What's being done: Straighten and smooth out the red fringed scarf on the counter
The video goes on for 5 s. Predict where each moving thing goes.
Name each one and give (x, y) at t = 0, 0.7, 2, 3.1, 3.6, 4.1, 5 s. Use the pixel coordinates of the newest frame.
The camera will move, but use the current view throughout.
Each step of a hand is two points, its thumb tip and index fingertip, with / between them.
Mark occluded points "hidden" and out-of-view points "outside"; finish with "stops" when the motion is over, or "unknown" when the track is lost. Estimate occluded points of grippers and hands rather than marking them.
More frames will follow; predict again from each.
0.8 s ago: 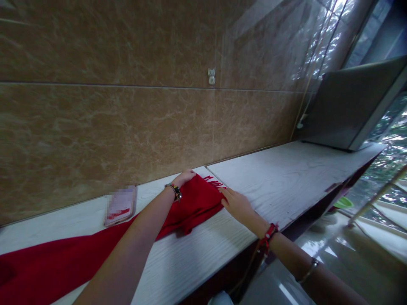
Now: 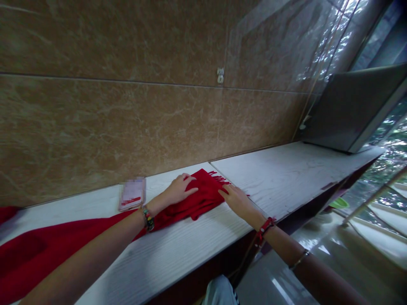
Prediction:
red fringed scarf: (134, 227) (113, 236) (123, 232) (87, 247) (99, 254) (111, 240) (105, 250)
left hand: (196, 191)/(196, 181) (166, 233)/(172, 218) (173, 231)/(170, 208) (17, 272)/(30, 261) (26, 291)/(30, 295) (56, 234)/(63, 232) (65, 296)/(90, 271)
right hand: (224, 196)/(219, 192) (204, 191)/(201, 181) (194, 197)/(195, 184) (129, 245)/(126, 246) (156, 216)/(155, 201) (162, 196)/(159, 195) (146, 257)/(135, 237)

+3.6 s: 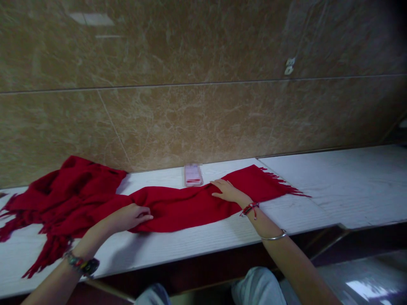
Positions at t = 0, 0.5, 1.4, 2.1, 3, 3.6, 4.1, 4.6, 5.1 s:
red fringed scarf: (180, 208) (185, 202) (185, 206) (183, 183) (184, 181) (185, 183) (184, 185) stops
left hand: (152, 215)/(150, 218) (157, 188)/(157, 189) (169, 225)/(177, 217) (161, 169)/(169, 164) (188, 191)/(190, 191) (187, 196)/(189, 194) (151, 182)/(154, 180) (168, 203)/(167, 194) (153, 180)/(157, 180)
right hand: (213, 193)/(211, 182) (219, 178)/(216, 177) (214, 219)/(203, 204) (214, 173)/(209, 170) (212, 186)/(208, 188) (208, 188)/(204, 189) (211, 186)/(209, 187) (211, 185)/(209, 186) (213, 181)/(212, 182)

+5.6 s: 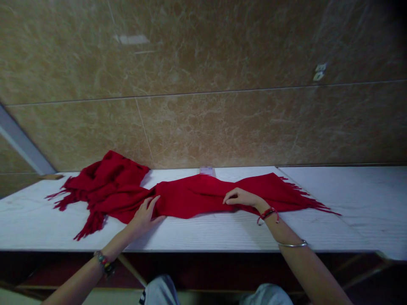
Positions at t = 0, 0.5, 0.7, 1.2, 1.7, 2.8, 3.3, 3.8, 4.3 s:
red fringed scarf: (194, 197) (193, 200) (193, 200) (192, 202) (198, 200) (197, 207) (198, 206) (198, 201) (203, 198)
left hand: (162, 214)/(160, 200) (120, 209)/(135, 203) (144, 212)/(150, 203) (143, 207)/(152, 202) (185, 198)/(181, 182) (162, 187)/(163, 187) (179, 190)/(177, 192) (170, 186)/(180, 182) (210, 202)/(202, 187)
right hand: (225, 203)/(223, 205) (224, 191)/(220, 183) (217, 205)/(211, 191) (215, 212)/(208, 199) (227, 190)/(229, 179) (232, 196)/(230, 198) (229, 185)/(228, 185) (230, 185)/(227, 178) (229, 192)/(227, 184)

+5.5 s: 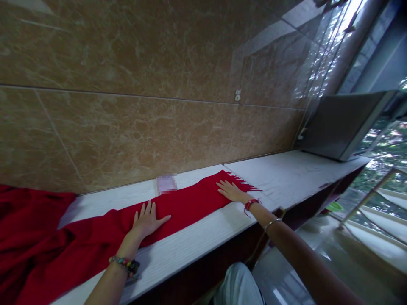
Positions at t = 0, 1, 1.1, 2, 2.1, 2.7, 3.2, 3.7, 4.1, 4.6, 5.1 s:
right hand: (219, 191)/(215, 184) (210, 187)/(210, 178) (211, 186)/(211, 178) (187, 205)/(186, 195) (188, 202)/(186, 194) (181, 229)/(174, 221) (187, 226)/(180, 214) (187, 212)/(184, 212) (191, 212)/(187, 210) (190, 214)/(185, 206) (194, 207)/(189, 206)

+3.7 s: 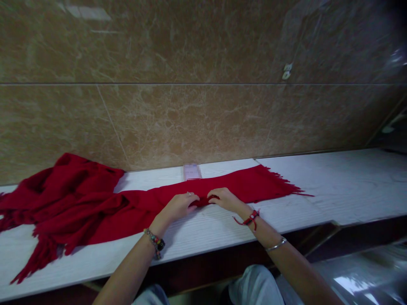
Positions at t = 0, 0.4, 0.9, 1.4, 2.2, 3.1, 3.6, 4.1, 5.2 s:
left hand: (196, 208)/(199, 202) (195, 204)/(196, 205) (193, 200)/(194, 199) (193, 201)/(196, 201) (211, 211)/(218, 210) (210, 207)/(217, 200) (210, 202)/(213, 192) (212, 188)/(209, 180) (199, 214)/(199, 196)
right hand: (209, 201)/(206, 200) (213, 202)/(210, 199) (212, 203)/(208, 195) (217, 197)/(212, 195) (228, 209)/(221, 210) (229, 209)/(221, 210) (228, 209)/(221, 211) (229, 209)/(222, 211) (214, 204)/(210, 190)

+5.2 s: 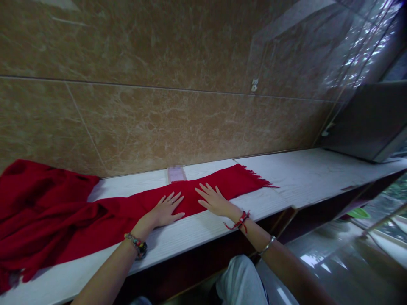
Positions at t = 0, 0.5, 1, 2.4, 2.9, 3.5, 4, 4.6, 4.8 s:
red fringed scarf: (172, 198) (167, 201) (164, 207) (166, 198) (166, 200) (165, 204) stops
left hand: (185, 214)/(184, 197) (181, 216)/(178, 198) (153, 223)/(158, 216) (157, 215)/(158, 213) (157, 214)/(158, 215) (157, 224)/(164, 223) (153, 206)/(161, 203) (149, 202)/(146, 196) (161, 209)/(163, 198)
right hand: (200, 203)/(195, 191) (182, 203)/(179, 190) (179, 207)/(173, 197) (170, 214)/(167, 210) (170, 213)/(168, 214) (173, 223)/(173, 225) (173, 223)/(171, 225) (173, 223)/(174, 227) (174, 218)/(173, 220)

